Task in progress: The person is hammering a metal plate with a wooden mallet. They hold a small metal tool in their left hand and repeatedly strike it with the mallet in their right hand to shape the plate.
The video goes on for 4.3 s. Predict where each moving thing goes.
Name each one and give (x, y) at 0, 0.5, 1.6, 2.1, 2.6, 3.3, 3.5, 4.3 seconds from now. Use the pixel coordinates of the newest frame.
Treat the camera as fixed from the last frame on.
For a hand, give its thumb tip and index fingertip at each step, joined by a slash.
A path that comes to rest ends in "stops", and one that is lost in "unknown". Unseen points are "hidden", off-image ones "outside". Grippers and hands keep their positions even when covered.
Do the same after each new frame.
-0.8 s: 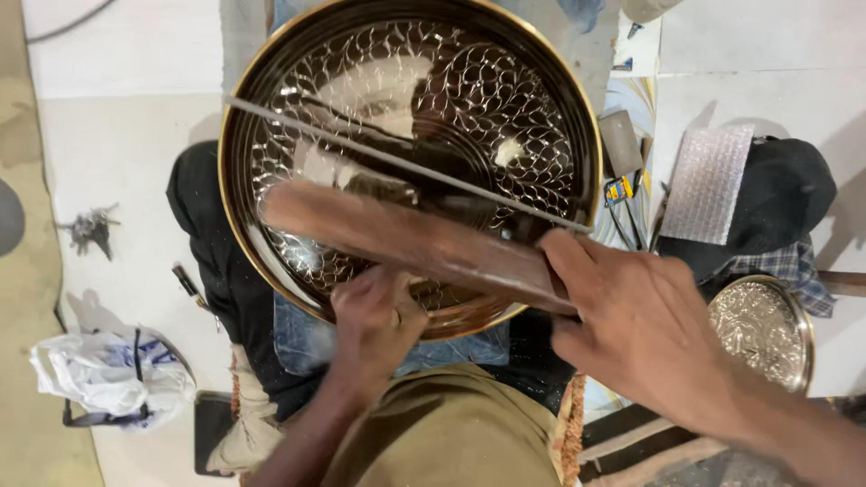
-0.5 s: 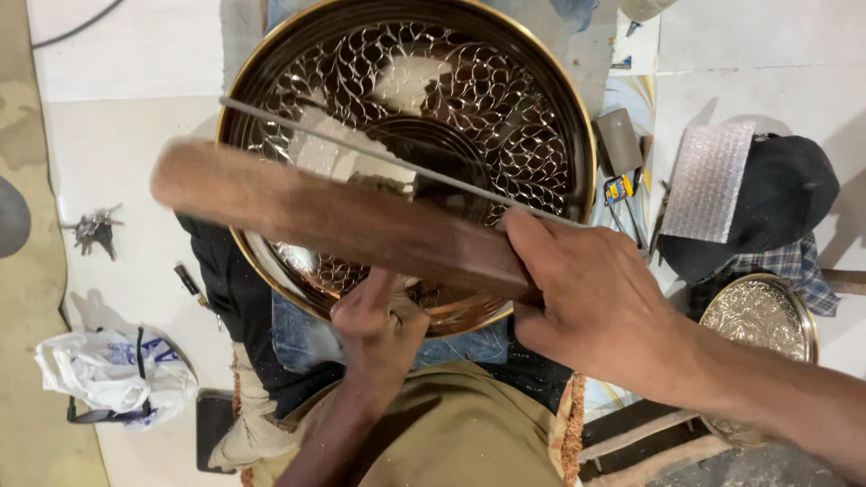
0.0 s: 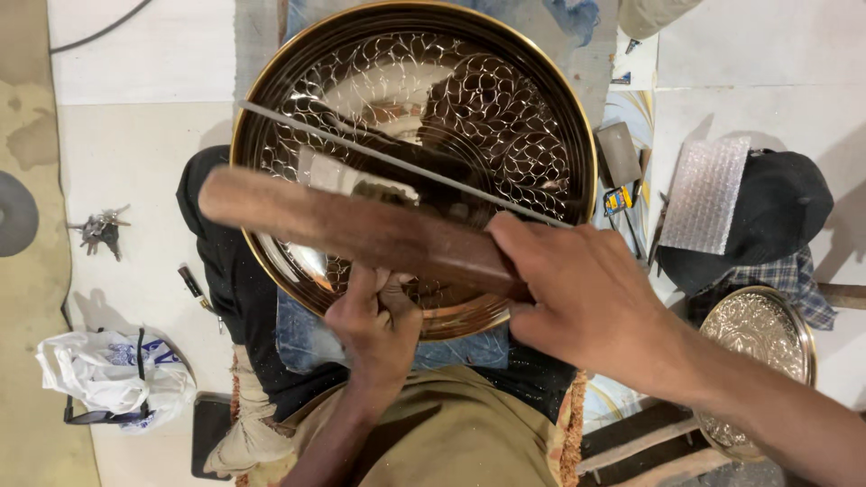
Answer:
wooden mallet stick: (372, 235) (333, 239) (595, 375) (613, 309) (487, 197) (514, 282) (504, 274) (557, 333)
small metal chisel: (383, 308) (388, 306) (433, 287) (429, 288) (328, 246) (400, 258) (400, 263) (441, 312)
left hand: (388, 283)/(392, 257) (397, 286)/(394, 264) (424, 268)/(478, 278) (414, 264)/(464, 259) (341, 255)/(337, 239) (419, 271)/(410, 239) (408, 278)/(410, 246) (455, 307)/(486, 304)
right hand: (525, 312)/(521, 257) (527, 293)/(514, 248) (517, 381)/(529, 392) (528, 357)/(545, 348) (494, 317)/(511, 288) (483, 378)/(507, 348) (477, 372)/(502, 338) (507, 398)/(534, 381)

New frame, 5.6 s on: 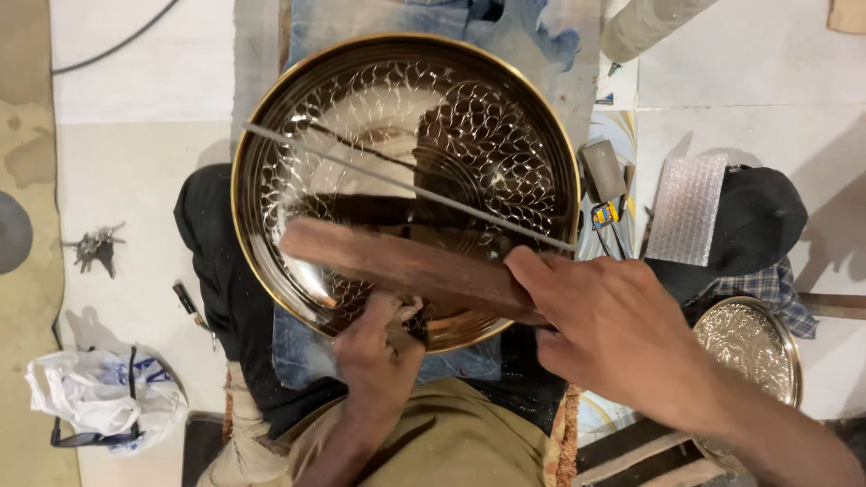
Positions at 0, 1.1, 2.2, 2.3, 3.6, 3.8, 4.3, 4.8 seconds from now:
wooden mallet stick: (417, 271) (344, 252) (527, 308) (531, 314) (475, 293) (446, 284) (373, 266) (363, 263)
small metal chisel: (409, 319) (408, 321) (440, 313) (441, 315) hidden hidden (407, 314) (408, 317)
left hand: (403, 320)/(403, 282) (396, 321)/(405, 289) (418, 298)/(470, 291) (420, 298)/(472, 294) (408, 314)/(442, 283) (399, 310)/(420, 291) (393, 320)/(390, 275) (391, 310)/(392, 281)
right hand: (556, 336)/(527, 274) (515, 319)/(493, 268) (490, 391)/(509, 366) (492, 391)/(511, 365) (547, 376)/(548, 325) (567, 360)/(553, 297) (531, 320)/(508, 256) (513, 310)/(498, 257)

